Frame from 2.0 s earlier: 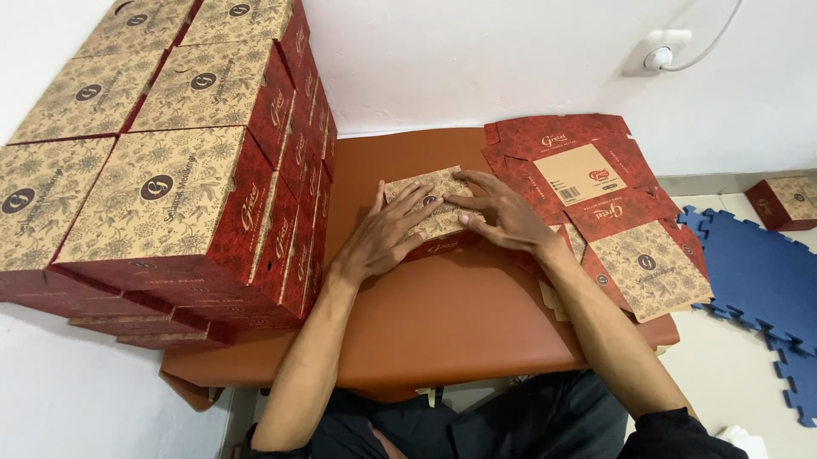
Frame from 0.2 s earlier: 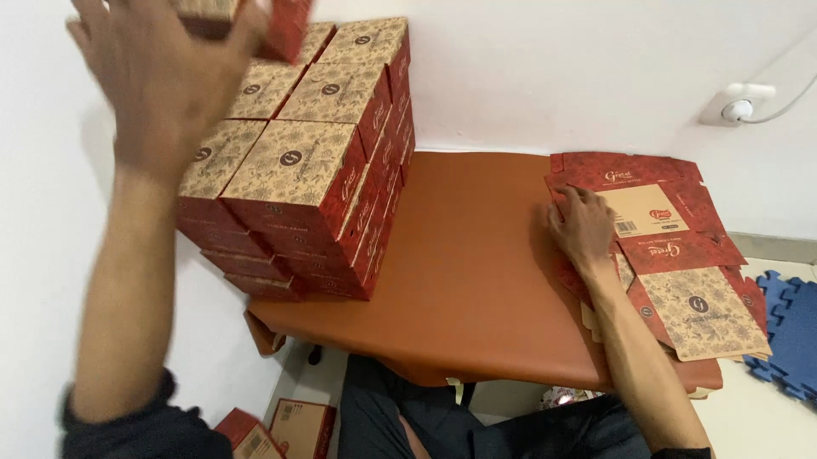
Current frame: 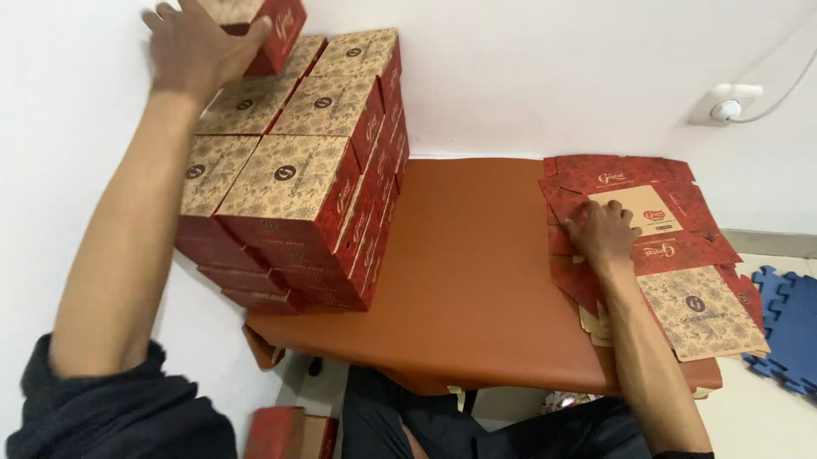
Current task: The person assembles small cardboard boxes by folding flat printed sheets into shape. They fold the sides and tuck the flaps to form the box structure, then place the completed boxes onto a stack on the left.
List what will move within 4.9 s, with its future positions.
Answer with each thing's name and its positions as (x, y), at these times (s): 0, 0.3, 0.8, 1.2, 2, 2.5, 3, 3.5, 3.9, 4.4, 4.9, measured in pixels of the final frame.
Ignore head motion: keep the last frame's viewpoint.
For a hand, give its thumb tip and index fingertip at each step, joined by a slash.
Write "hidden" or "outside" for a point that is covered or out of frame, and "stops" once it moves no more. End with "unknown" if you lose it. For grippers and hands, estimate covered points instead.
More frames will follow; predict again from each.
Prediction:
red and tan printed cardboard box: (255, 28) (273, 35) (267, 36) stops
foldable red and tan cardboard box blank: (654, 247) (648, 248) (651, 252) (658, 245) (647, 246) (645, 247) (714, 195) outside (576, 186) (482, 204) (476, 201)
left hand: (278, 26)/outside (297, 54)/(252, 36) (428, 162)/(417, 71) (502, 295)/(518, 227) (506, 250)/(504, 233) (499, 253)/(500, 238) (498, 256)/(498, 238) (497, 242)/(498, 223) (465, 223)/(482, 199) (458, 228)/(453, 198) (461, 217)/(459, 219)
right hand: (563, 220)/(583, 212) (573, 220)/(598, 207) (574, 223)/(597, 217) (611, 197)/(618, 190) (587, 222)/(622, 208) (588, 218)/(621, 208) (728, 203)/(731, 204) outside (640, 150)/(623, 157) (521, 206)/(544, 188) (499, 239)/(499, 211)

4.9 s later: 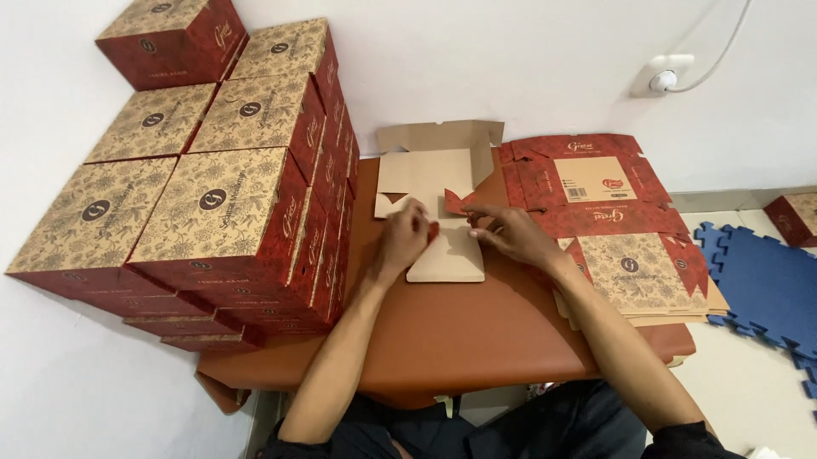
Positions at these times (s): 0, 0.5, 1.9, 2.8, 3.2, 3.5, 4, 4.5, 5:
foldable red and tan cardboard box blank: (440, 201) (437, 203) (448, 200) (451, 205) (454, 205) (457, 196) (452, 203) (459, 229) (449, 214)
left hand: (426, 219)/(425, 221) (434, 248)/(427, 227) (459, 271)/(434, 242) (450, 228)/(435, 193) (424, 226)/(419, 207) (460, 264)/(456, 259) (439, 207)/(400, 183) (424, 229)/(394, 181) (406, 214)/(423, 207)
right hand: (469, 238)/(465, 208) (453, 255)/(451, 244) (469, 242)/(491, 233) (491, 214)/(493, 207) (501, 203)/(504, 202) (508, 192)/(512, 197) (500, 204)/(499, 204) (497, 203)/(507, 198) (501, 222)/(493, 211)

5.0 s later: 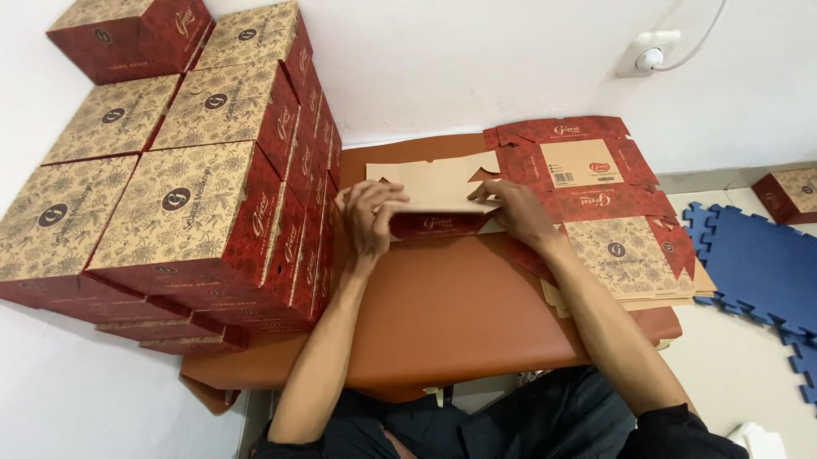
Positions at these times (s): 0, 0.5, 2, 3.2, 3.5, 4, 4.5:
foldable red and tan cardboard box blank: (434, 204) (431, 203) (434, 237) (425, 211) (433, 207) stops
left hand: (389, 206)/(406, 198) (443, 229)/(427, 231) (409, 250)/(439, 228) (450, 264)/(452, 229) (451, 255)/(449, 220) (396, 208)/(389, 199) (394, 189)/(395, 188)
right hand: (487, 211)/(479, 200) (451, 257)/(453, 229) (458, 227)/(455, 197) (466, 217)/(478, 190) (470, 207)/(486, 188) (449, 232)/(444, 212) (448, 225)/(442, 208)

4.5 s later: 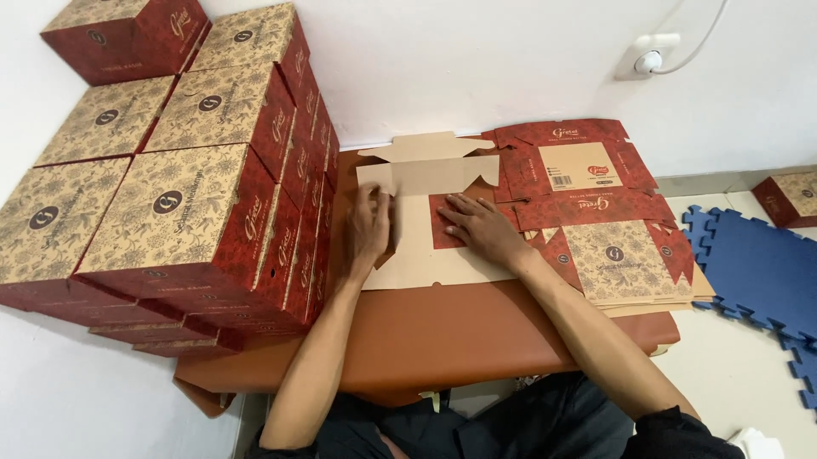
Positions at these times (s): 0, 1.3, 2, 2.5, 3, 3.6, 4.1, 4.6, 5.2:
foldable red and tan cardboard box blank: (428, 207) (425, 201) (426, 200) (428, 199) (436, 187) (423, 188) (428, 198) (438, 211) (468, 173)
left hand: (389, 192)/(390, 191) (415, 219)/(415, 178) (413, 210)/(399, 218) (398, 269)/(428, 234) (381, 208)/(373, 218) (422, 218)/(417, 198) (444, 244)/(450, 227) (439, 280)/(460, 244) (406, 228)/(421, 228)
right hand: (445, 228)/(438, 211) (458, 243)/(432, 212) (464, 245)/(474, 220) (472, 264)/(447, 223) (487, 192)/(508, 175) (480, 205)/(491, 197) (475, 200)/(488, 164) (477, 185)/(480, 174) (536, 166)/(527, 172)

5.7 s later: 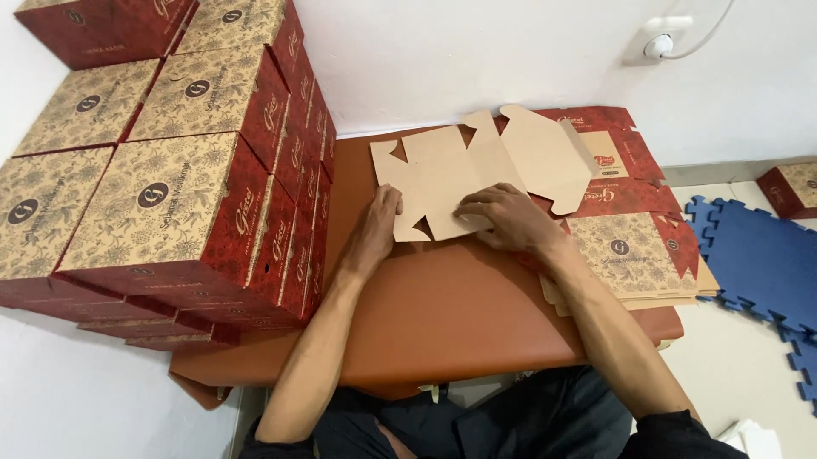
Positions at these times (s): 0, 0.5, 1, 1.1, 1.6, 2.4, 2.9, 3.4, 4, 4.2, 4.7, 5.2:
foldable red and tan cardboard box blank: (475, 175) (479, 174) (479, 175) (479, 174) (476, 172) (461, 171) (436, 180) (444, 177) (436, 185) (433, 185) (431, 173) (428, 176)
left hand: (379, 230)/(396, 216) (431, 211)/(426, 194) (442, 214)/(450, 192) (440, 212)/(442, 198) (431, 210)/(431, 202) (441, 216)/(440, 212) (424, 235)/(427, 218) (431, 242)/(434, 225) (433, 271)/(455, 229) (436, 254)/(449, 227) (433, 216)/(438, 209) (431, 214)/(434, 205)
right hand: (472, 231)/(460, 213) (456, 210)/(451, 199) (451, 212)/(448, 201) (459, 226)/(460, 194) (478, 204)/(473, 194) (453, 213)/(458, 205) (480, 213)/(465, 186) (484, 213)/(490, 214) (503, 188)/(490, 183) (476, 238)/(451, 216) (498, 221)/(498, 209) (464, 208)/(486, 202)

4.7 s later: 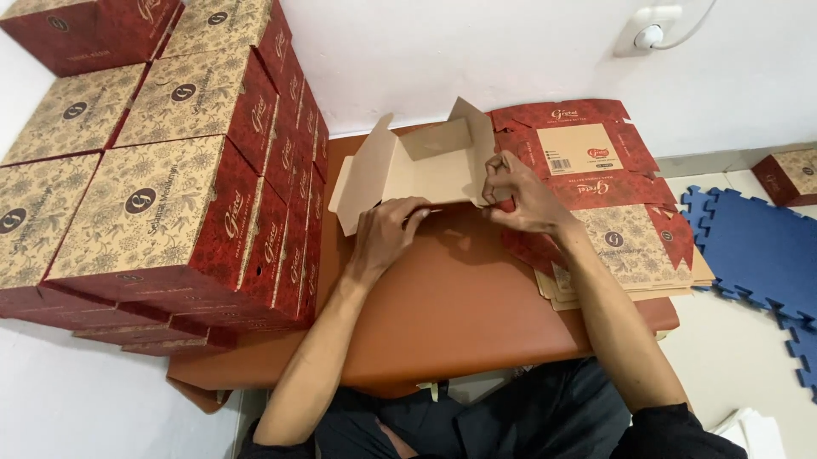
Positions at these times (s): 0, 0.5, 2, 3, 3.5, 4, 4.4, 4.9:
foldable red and tan cardboard box blank: (421, 171) (418, 174) (422, 179) (420, 213) (445, 170) (441, 173) (431, 173) (430, 180)
left hand: (425, 214)/(430, 207) (422, 212)/(426, 203) (416, 212)/(413, 205) (417, 225)/(413, 211) (429, 212)/(425, 203) (433, 212)/(426, 208) (436, 233)/(435, 199) (455, 238)/(454, 213)
right hand: (490, 217)/(489, 206) (455, 205)/(477, 199) (452, 222)/(458, 205) (466, 225)/(451, 218) (455, 202)/(456, 196) (445, 215)/(441, 199) (436, 228)/(430, 215) (474, 171)/(474, 159)

